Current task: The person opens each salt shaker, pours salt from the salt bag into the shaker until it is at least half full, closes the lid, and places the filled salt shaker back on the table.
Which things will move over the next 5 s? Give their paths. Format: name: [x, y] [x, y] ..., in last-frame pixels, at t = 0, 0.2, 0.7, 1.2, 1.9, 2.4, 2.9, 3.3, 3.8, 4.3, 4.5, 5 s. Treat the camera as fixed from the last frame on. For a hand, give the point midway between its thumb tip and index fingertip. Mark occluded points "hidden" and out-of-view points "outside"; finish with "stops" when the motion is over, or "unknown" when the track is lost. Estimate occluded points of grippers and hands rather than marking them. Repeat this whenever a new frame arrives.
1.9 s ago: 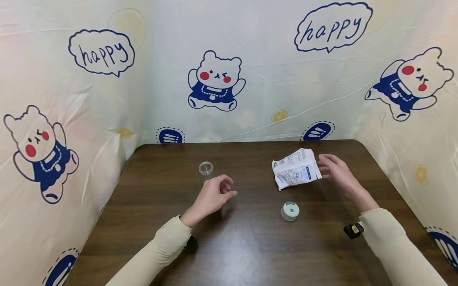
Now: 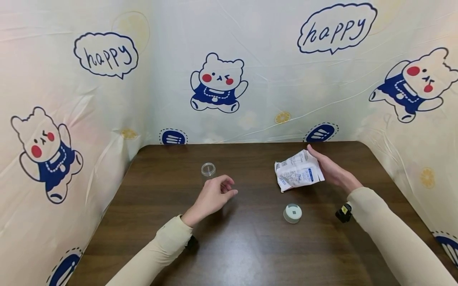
white salt bag with blue print: [299, 171] [299, 171] [297, 170] [294, 171] [291, 172] [288, 172] [286, 172] [282, 173] [279, 174] [276, 175] [275, 175] [273, 175]
left hand: [229, 190] [229, 190] [231, 190] [231, 190] [234, 190] [237, 190] [244, 191] [249, 191] [252, 195] [256, 194] stops

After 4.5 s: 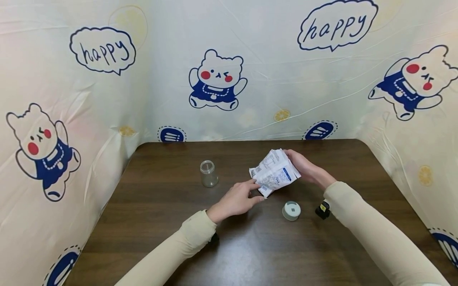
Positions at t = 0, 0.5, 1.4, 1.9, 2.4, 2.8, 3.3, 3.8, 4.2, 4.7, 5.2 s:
white salt bag with blue print: [274, 172] [272, 172] [271, 173] [269, 172] [268, 172] [269, 173] [268, 175] [265, 176] stops
left hand: [256, 192] [256, 192] [256, 192] [257, 192] [258, 187] [260, 170] [268, 162] [267, 159] [263, 161] [260, 162] [258, 160]
right hand: [275, 153] [270, 153] [272, 156] [272, 166] [273, 169] [271, 169] [268, 167] [264, 167] [263, 169] [260, 172] [259, 179]

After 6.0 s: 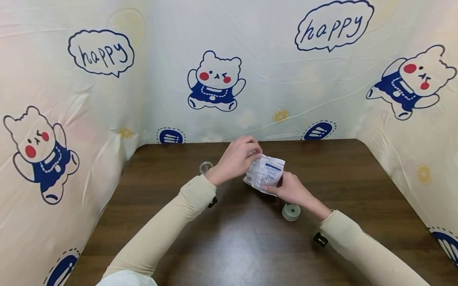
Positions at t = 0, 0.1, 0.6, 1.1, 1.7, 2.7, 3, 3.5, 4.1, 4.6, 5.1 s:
white salt bag with blue print: [263, 173] [264, 171] [264, 168] [263, 167] [262, 165] [259, 162] [258, 161] [256, 154] [258, 150] [253, 147] [249, 146]
left hand: [255, 155] [255, 153] [256, 151] [254, 150] [253, 147] [251, 144] [248, 142] [244, 135] [245, 130] [234, 130] [227, 132]
right hand: [260, 183] [260, 182] [259, 176] [258, 176] [256, 175] [252, 176] [251, 175] [247, 178] [233, 176] [235, 166] [238, 162]

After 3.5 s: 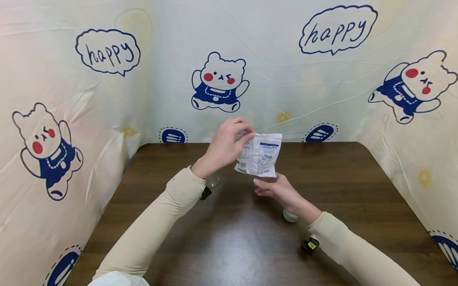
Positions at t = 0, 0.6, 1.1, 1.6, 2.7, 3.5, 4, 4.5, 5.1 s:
white salt bag with blue print: [258, 155] [261, 151] [255, 147] [252, 147] [244, 146] [239, 147] [235, 148] [232, 149] [229, 150]
left hand: [248, 136] [248, 131] [238, 131] [231, 132] [216, 139] [206, 146] [202, 149] [200, 152] [199, 154]
right hand: [249, 178] [235, 176] [237, 166] [240, 162] [238, 167] [235, 166] stops

